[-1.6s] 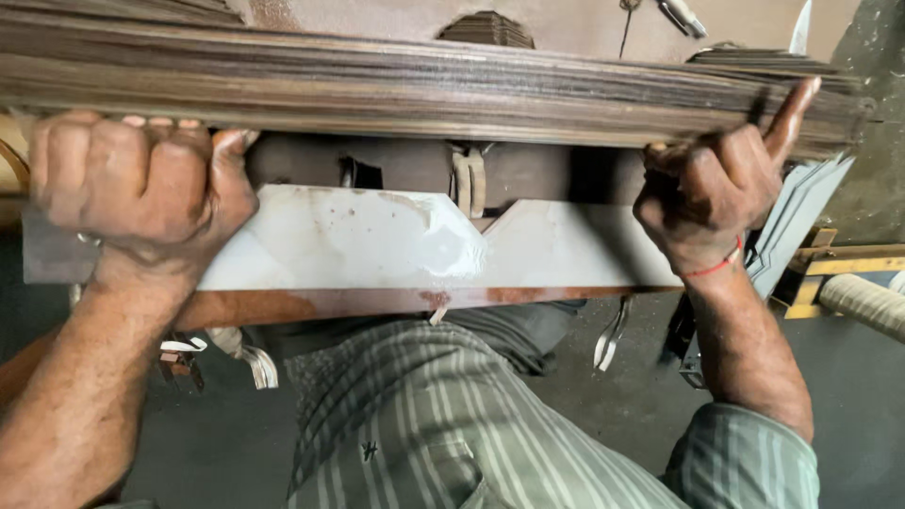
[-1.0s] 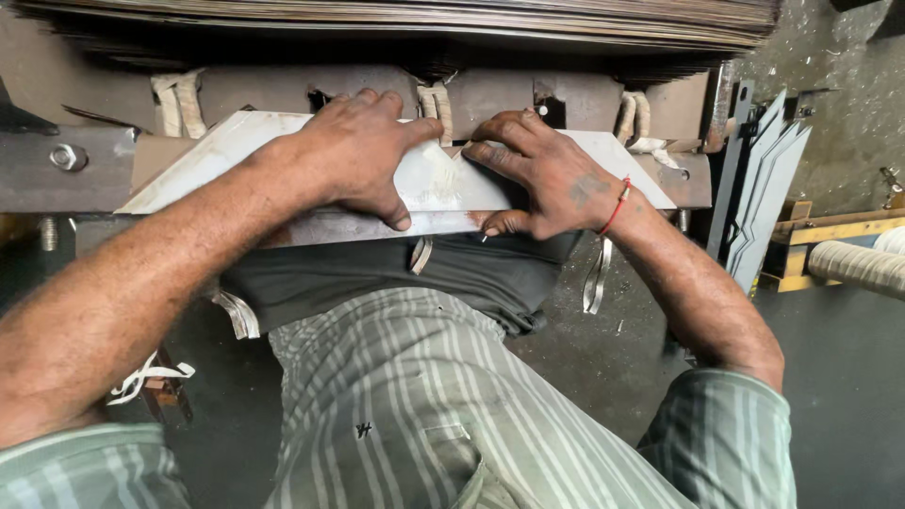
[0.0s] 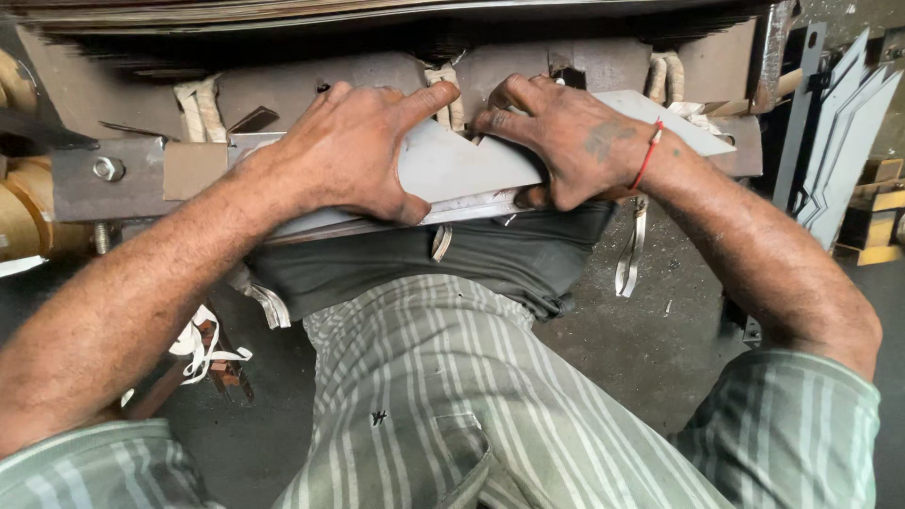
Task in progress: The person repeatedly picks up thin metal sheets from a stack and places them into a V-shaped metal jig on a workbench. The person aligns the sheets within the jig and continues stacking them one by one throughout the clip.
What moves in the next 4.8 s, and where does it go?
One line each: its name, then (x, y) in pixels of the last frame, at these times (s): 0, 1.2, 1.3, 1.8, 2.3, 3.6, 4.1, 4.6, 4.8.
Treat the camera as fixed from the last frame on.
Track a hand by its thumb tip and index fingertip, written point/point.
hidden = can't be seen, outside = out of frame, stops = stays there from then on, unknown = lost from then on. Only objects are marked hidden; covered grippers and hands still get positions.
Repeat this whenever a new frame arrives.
grey notched metal sheet: (452, 170) (435, 183) (438, 176) (438, 177) (442, 170) (442, 232) (461, 181) (451, 133) (500, 93)
rust-speckled pale notched metal sheet: hidden hidden hidden hidden hidden (432, 192) (460, 206) stops
left hand: (410, 215)/(439, 92) (360, 247)/(373, 196) (361, 244)/(363, 155) (370, 225)/(359, 116) (365, 223)/(356, 99) (364, 281)/(366, 161) (315, 223)/(368, 123) (323, 155)/(371, 104) (440, 126)/(489, 72)
right hand: (525, 207)/(473, 121) (561, 244)/(476, 163) (553, 242)/(483, 141) (519, 210)/(481, 137) (544, 208)/(485, 128) (547, 245)/(506, 180) (740, 208)/(750, 171) (757, 158)/(755, 157) (732, 129)/(735, 128)

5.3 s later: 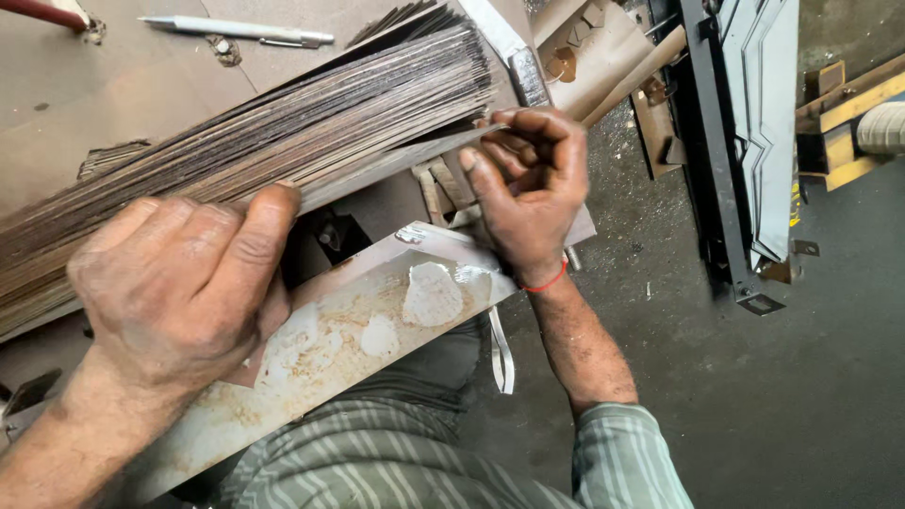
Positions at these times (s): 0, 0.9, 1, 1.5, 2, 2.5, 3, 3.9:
grey notched metal sheet: (318, 194) (380, 184) (368, 186) (343, 207) (346, 222) (344, 216) (337, 176) (364, 192)
left hand: (277, 234)/(289, 192) (302, 210)/(320, 178) (289, 209)/(303, 180) (239, 251)/(260, 202) (225, 277)/(248, 223) (227, 266)/(245, 211) (260, 209)/(279, 159) (267, 213)/(306, 174)
right hand: (477, 155)/(524, 117) (448, 165)/(471, 137) (441, 169)/(468, 134) (423, 165)/(456, 138) (432, 162)/(460, 136) (429, 161)/(457, 134) (425, 162)/(445, 137) (405, 168)/(446, 138)

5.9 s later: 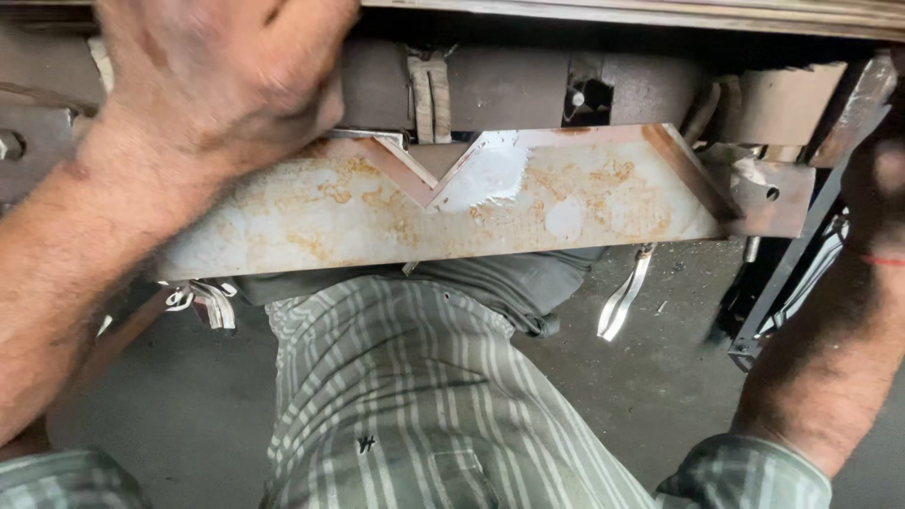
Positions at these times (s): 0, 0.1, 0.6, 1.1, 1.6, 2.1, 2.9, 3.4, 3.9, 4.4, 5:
grey notched metal sheet: hidden hidden (442, 43) (435, 51) (449, 11) (426, 7) (435, 11) (416, 1) (423, 4) hidden hidden
wooden-handled knife: (865, 92) (865, 92) (865, 92) (865, 92) (865, 92) outside (516, 42) (551, 69) (667, 155) (781, 168) (738, 114)
left hand: (279, 35)/(292, 46) (285, 18)/(309, 38) (301, 36)/(285, 51) (301, 43)/(293, 27) (331, 14)/outside (316, 7)/(309, 17) outside/(331, 29) outside outside outside (236, 30)/(229, 18)
right hand: (822, 92)/(849, 65) (821, 91)/(848, 64) (815, 94)/(853, 59) (799, 108)/(846, 66) (848, 90)/outside (780, 334)/(823, 284) (644, 181)/(535, 64) (672, 199)/(566, 96) (695, 200)/(698, 134) (762, 99)/(792, 64) (743, 63)/(809, 33)

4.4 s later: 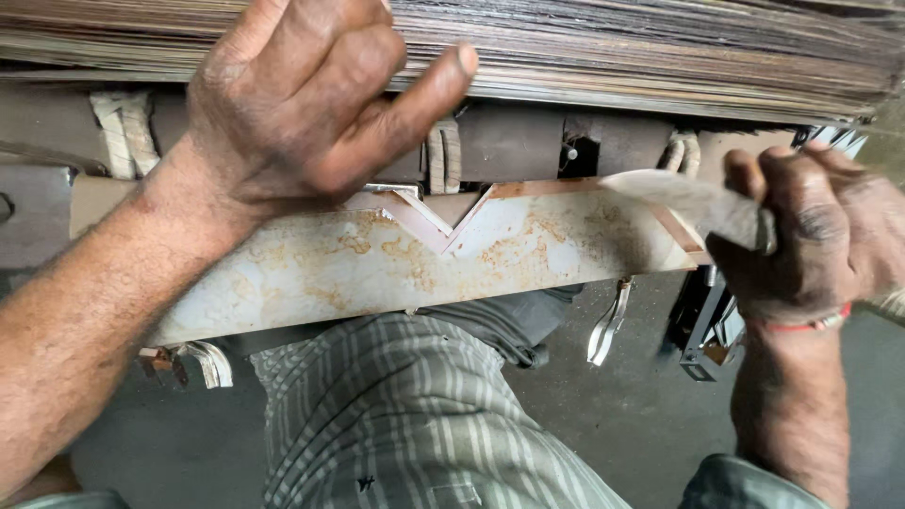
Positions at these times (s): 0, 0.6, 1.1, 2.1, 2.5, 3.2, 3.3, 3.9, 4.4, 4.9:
rust-speckled pale notched metal sheet: (438, 279) (438, 279) (438, 279) (431, 258) (434, 231) (171, 120) (150, 61) outside (12, 93) (11, 91)
wooden-handled knife: (749, 223) (701, 176) (702, 174) (748, 162) (748, 162) hidden hidden hidden hidden hidden
left hand: (383, 86)/(433, 65) (281, 101)/(278, 92) (288, 107)/(270, 110) (339, 299)/(383, 196) (352, 277)/(357, 202) outside outside outside (1, 240)/outside (9, 224)/outside
right hand: (723, 165)/(746, 142) (700, 132)/(747, 114) (677, 132)/(719, 115) (507, 284)/(503, 173) (563, 239)/(515, 197) (274, 142)/(194, 91) (231, 94)/(153, 47) (6, 26)/outside (65, 64)/outside (31, 31)/outside

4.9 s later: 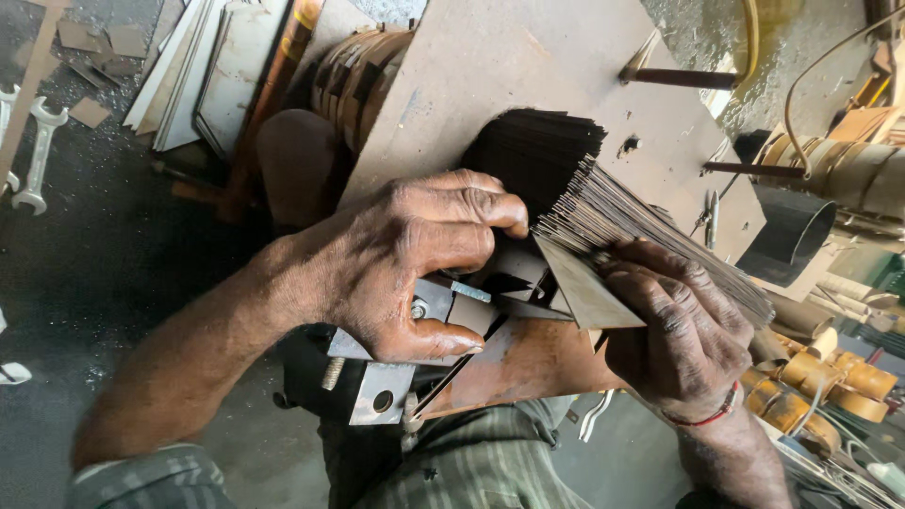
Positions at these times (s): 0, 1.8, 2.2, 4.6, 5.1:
rust-speckled pale notched metal sheet: (583, 290) (590, 286) (541, 265) (612, 296) (653, 310)
right hand: (631, 279)/(620, 266) (653, 322)/(694, 325) (613, 324)/(681, 325) (656, 330)/(660, 331) (664, 341)/(685, 341)

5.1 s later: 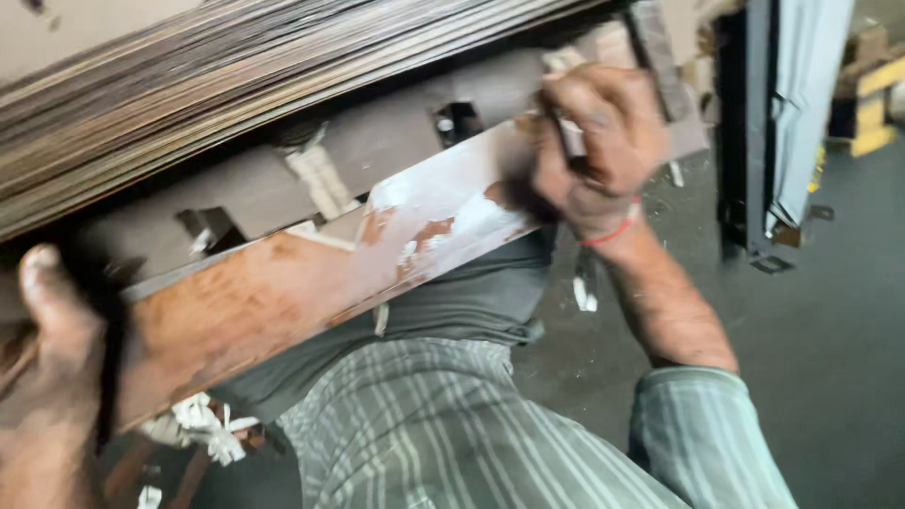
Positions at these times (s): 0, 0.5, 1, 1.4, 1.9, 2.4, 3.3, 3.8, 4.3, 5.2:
rust-speckled pale notched metal sheet: (290, 120) (327, 88) (332, 109) (328, 90) (328, 78) (468, 56) (442, 38) (385, 208) (330, 225) (365, 176)
rusty brown notched metal sheet: (361, 276) (361, 276) (361, 276) (365, 270) (364, 263) stops
right hand: (535, 94)/(554, 63) (612, 11)/(610, 22) (613, 24)/(632, 29) (632, 25)/(648, 29) (656, 33)/(662, 20) (625, 39)/(624, 25) (552, 53)/(553, 23) (689, 165)/(687, 146) (622, 133)/(592, 110) (601, 154)/(604, 99)

